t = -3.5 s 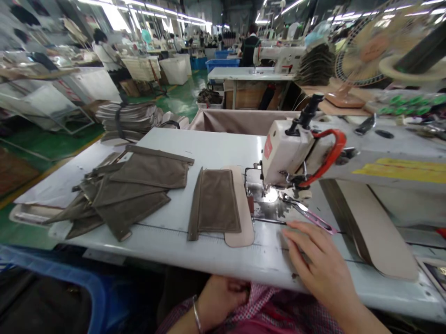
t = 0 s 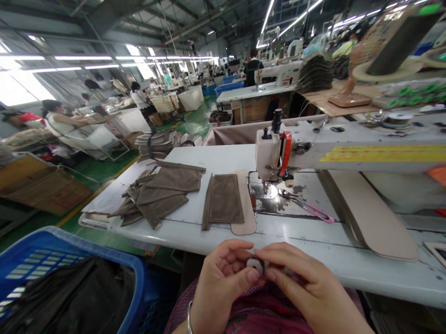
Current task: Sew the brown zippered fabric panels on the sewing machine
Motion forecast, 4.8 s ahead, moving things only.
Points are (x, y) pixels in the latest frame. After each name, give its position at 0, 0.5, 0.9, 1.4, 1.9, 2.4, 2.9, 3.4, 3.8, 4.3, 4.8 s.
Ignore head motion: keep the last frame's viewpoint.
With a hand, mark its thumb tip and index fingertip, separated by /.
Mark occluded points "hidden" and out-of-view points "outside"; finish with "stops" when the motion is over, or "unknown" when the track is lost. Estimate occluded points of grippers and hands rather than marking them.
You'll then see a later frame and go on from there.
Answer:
metal bobbin case: hidden hidden hidden hidden hidden (259, 263) (265, 275) (263, 283) (264, 285) (264, 284) (268, 290)
round silver bobbin: (255, 267) (252, 272) (253, 277) (257, 282) (254, 278) hidden hidden hidden hidden hidden hidden
left hand: (260, 274)/(253, 250) (259, 276)/(256, 264) (259, 288)/(257, 268) (276, 310)/(267, 275) (270, 296)/(267, 269) (257, 278)/(262, 261) (265, 291)/(272, 263) (269, 300)/(272, 274) (265, 298)/(272, 276) (263, 297)/(272, 274) (273, 308)/(276, 282)
right hand: (272, 270)/(260, 259) (286, 249)/(285, 258) (302, 238)/(303, 240) (279, 235)/(280, 247) (278, 226)/(277, 228) (261, 267)/(262, 263) (265, 278)/(261, 271) (264, 282)/(264, 277) (264, 287)/(267, 275) (269, 288)/(268, 264) (279, 297)/(273, 273)

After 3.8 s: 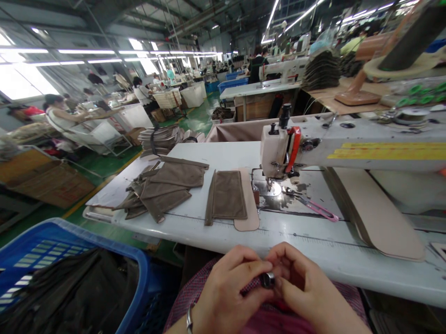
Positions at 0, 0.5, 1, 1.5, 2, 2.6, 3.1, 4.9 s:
metal bobbin case: (268, 279) (267, 278) (272, 285) (273, 292) (271, 283) (210, 224) (247, 271) (236, 266)
round silver bobbin: hidden hidden hidden (284, 295) (282, 288) (307, 297) (272, 275) (256, 271)
left hand: (268, 292)/(275, 270) (266, 291)/(276, 269) (276, 302)/(280, 277) (277, 312)/(281, 284) (272, 299)/(275, 275) (215, 228)/(210, 221) (282, 307)/(268, 273) (248, 280)/(253, 272)
right hand: (267, 281)/(270, 270) (272, 283)/(271, 260) (282, 292)/(276, 268) (282, 303)/(279, 274) (279, 299)/(281, 278) (312, 299)/(310, 285) (273, 281)/(281, 279) (314, 282)/(311, 275)

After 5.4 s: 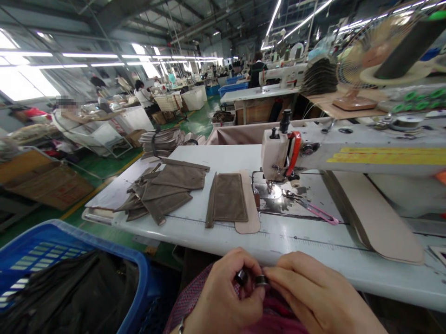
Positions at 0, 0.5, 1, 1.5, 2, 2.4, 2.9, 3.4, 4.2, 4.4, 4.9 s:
metal bobbin case: (241, 276) (247, 284) (239, 266) (233, 258) (239, 266) (239, 274) (228, 264) (237, 273) (221, 256) (242, 258) (255, 267)
round silver bobbin: (261, 281) (266, 299) (253, 270) (243, 258) (255, 267) (255, 280) (244, 265) (264, 274) (404, 239) (278, 271) (260, 267)
left hand: (255, 290)/(259, 281) (263, 310)/(266, 296) (255, 275)/(251, 265) (248, 262)/(248, 257) (260, 276)/(254, 266) (257, 284)/(255, 258) (246, 269)/(248, 266) (263, 278)/(264, 274) (232, 266)/(234, 243) (253, 268)/(253, 248) (265, 278)/(264, 259)
right hand: (281, 283)/(267, 283) (289, 269)/(284, 275) (292, 276)/(292, 284) (309, 268)/(311, 278) (288, 282)/(280, 260) (287, 259)/(290, 271) (331, 267)/(334, 271) (267, 286)/(259, 271) (391, 246)/(385, 261) (288, 266)/(284, 270) (263, 270)/(269, 281)

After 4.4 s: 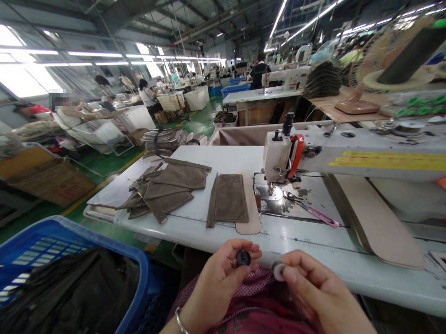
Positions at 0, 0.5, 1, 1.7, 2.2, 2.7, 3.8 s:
metal bobbin case: (243, 258) (257, 267) (262, 279) (253, 269) (251, 272) (242, 259) (248, 274)
round silver bobbin: (279, 271) (261, 267) (259, 278) hidden hidden hidden hidden
pink-handled thread snips: (316, 212) (316, 212) (316, 212) (302, 202) (306, 209) hidden hidden
left hand: (254, 268)/(254, 248) (266, 278)/(265, 259) (270, 287)/(262, 274) (258, 281)/(250, 258) (258, 281)/(255, 268) (250, 270)/(244, 255) (250, 275)/(246, 268)
right hand: (289, 267)/(285, 270) (264, 270)/(270, 281) (274, 261)/(275, 270) (307, 209)/(304, 198) (312, 215)/(306, 214) (276, 269)/(269, 296) (276, 267)/(282, 279)

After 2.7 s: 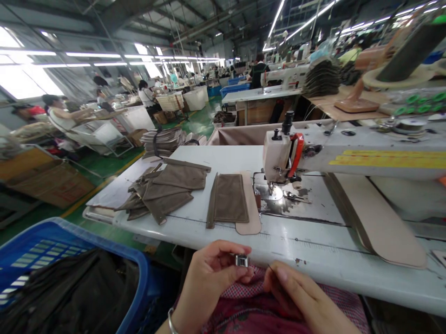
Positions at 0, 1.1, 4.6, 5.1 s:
metal bobbin case: (241, 261) (247, 275) hidden hidden
left hand: (249, 271)/(243, 256) (249, 276)/(246, 269) (265, 191)/(267, 195) (266, 195)/(269, 198)
right hand: (275, 270)/(269, 298) (276, 268)/(281, 280) unknown

